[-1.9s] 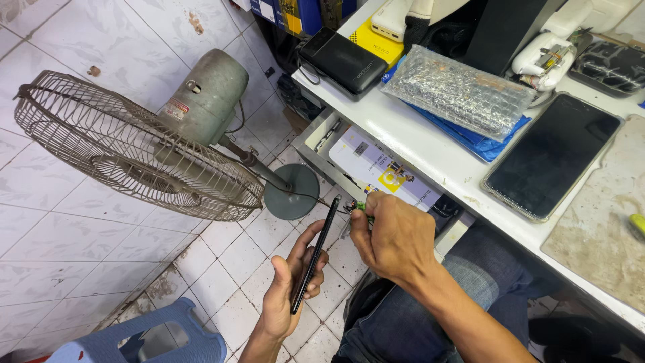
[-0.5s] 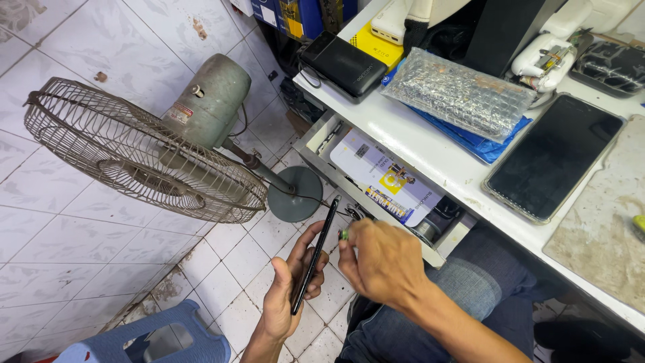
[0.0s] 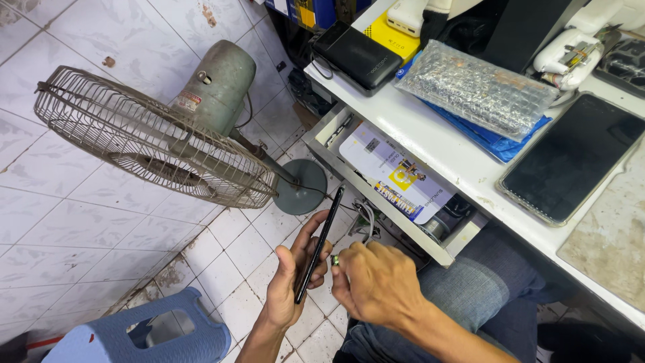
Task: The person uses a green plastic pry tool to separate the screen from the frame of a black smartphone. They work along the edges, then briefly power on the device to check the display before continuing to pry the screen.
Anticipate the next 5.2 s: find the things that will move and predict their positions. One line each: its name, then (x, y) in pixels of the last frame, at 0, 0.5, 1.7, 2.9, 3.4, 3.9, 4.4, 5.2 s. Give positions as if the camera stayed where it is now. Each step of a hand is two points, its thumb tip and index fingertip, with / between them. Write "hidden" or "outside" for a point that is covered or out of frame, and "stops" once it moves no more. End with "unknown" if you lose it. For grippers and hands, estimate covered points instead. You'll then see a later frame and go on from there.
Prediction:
green lighter: (337, 260) (338, 256) (319, 292) (367, 215) (369, 212) (365, 228) (352, 245) (326, 290)
right hand: (337, 263)/(351, 261) (336, 266)/(348, 262) (323, 302)/(331, 293) (367, 219)/(379, 212) (367, 220)/(378, 217) (362, 233)/(376, 231) (353, 253)/(362, 248) (333, 294)/(338, 285)

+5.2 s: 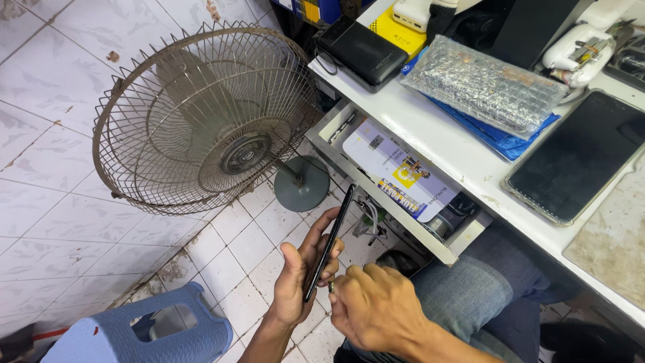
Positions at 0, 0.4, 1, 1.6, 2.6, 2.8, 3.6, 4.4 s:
green lighter: (333, 286) (328, 296) (324, 303) (364, 228) (378, 198) (364, 221) (337, 265) (331, 285)
right hand: (340, 291)/(345, 281) (336, 308)/(341, 298) (330, 311)/(337, 301) (359, 238)/(375, 234) (370, 209)/(388, 206) (364, 223)/(378, 221) (339, 273)/(348, 267) (331, 296)/(344, 286)

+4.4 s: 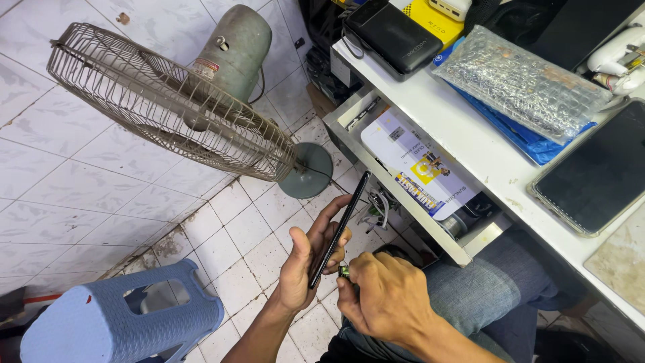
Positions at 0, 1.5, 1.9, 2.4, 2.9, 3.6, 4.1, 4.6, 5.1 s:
black smartphone: (339, 230) (344, 233) (346, 231) (346, 232) (343, 229) (340, 228) (344, 231) (351, 235) (356, 236)
green lighter: (345, 271) (367, 225) (383, 207) (379, 206) (368, 232) (342, 272) (360, 246) (375, 230) (475, 204)
left hand: (284, 231)/(348, 198) (291, 228)/(353, 201) (294, 227)/(355, 200) (292, 226)/(355, 198) (290, 227)/(351, 198) (286, 229)/(349, 197) (288, 231)/(352, 199) (299, 231)/(360, 202) (296, 218)/(375, 242)
right hand: (343, 282)/(359, 274) (372, 231)/(385, 226) (387, 211)/(404, 210) (387, 210)/(402, 205) (367, 245)/(380, 240) (343, 284)/(351, 280) (361, 257)/(370, 252) (380, 239)/(393, 236) (467, 219)/(484, 200)

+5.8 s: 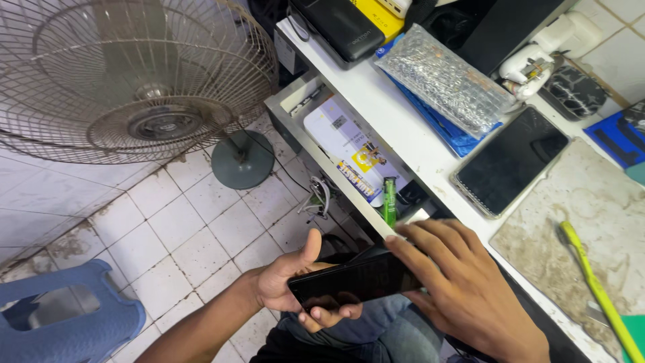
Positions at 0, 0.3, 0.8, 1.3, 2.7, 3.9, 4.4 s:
black smartphone: (355, 281) (410, 290) (453, 284) (557, 288) (570, 253) (607, 257) (604, 257)
left hand: (310, 226)/(368, 288) (326, 268)/(382, 295) (427, 291)/(487, 257) (555, 298)/(607, 263) (630, 257)/(627, 245) (617, 265)/(614, 201) (613, 272)/(611, 200)
right hand: (407, 300)/(395, 239) (424, 309)/(479, 277) (428, 319)/(514, 309) (509, 318)/(626, 320) (607, 309)/(604, 297) (617, 284)/(634, 248) (607, 278)/(630, 246)

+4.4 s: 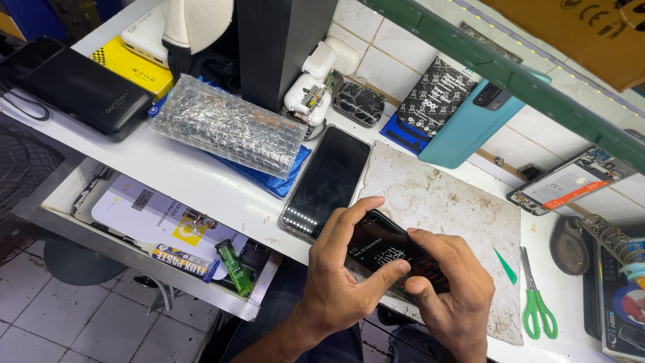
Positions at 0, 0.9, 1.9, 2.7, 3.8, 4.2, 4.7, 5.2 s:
black smartphone: (397, 256) (393, 303) (402, 246) (410, 249) (416, 251) (416, 253) (432, 278) (432, 277)
green plastic pry card: (476, 294) (476, 294) (479, 297) (470, 303) (471, 301) (473, 303) (525, 273) (513, 259)
left hand: (407, 268)/(381, 203) (408, 317)/(394, 246) (353, 222)/(418, 220) (435, 259)/(431, 237) (438, 263)/(439, 244) (437, 263)/(440, 244) (453, 286)/(456, 262) (402, 237)/(450, 253)
right hand: (401, 280)/(417, 231) (445, 341)/(436, 321) (468, 306)/(496, 287) (454, 296)/(464, 285) (454, 286)/(464, 283) (459, 292)/(468, 290) (513, 272)/(529, 263) (495, 260)/(507, 249)

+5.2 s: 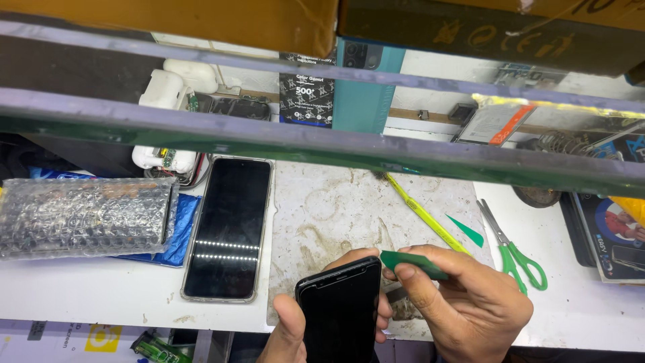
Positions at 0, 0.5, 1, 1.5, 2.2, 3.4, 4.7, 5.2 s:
black smartphone: (339, 315) (339, 315) (335, 317) (320, 309) (351, 321) (348, 321) (341, 316) (339, 311)
green plastic pry card: (413, 264) (407, 272) (392, 287) (442, 244) (460, 245) stops
metal razor blade: (396, 294) (396, 294) (396, 294) (396, 294) (434, 276) (397, 280) (437, 300) (412, 278)
left hand: (268, 298)/(371, 263) (270, 298)/(370, 258) (273, 297)/(369, 258) (253, 286)/(348, 251) (296, 293)/(377, 270) (285, 296)/(378, 271) (282, 284)/(372, 261) (285, 282)/(368, 262)
right hand: (406, 264)/(414, 247) (396, 271)/(404, 254) (377, 283)/(386, 268) (418, 268)/(432, 241) (433, 281)/(438, 262) (396, 291)/(406, 271) (436, 291)/(437, 278) (410, 279)/(425, 257)

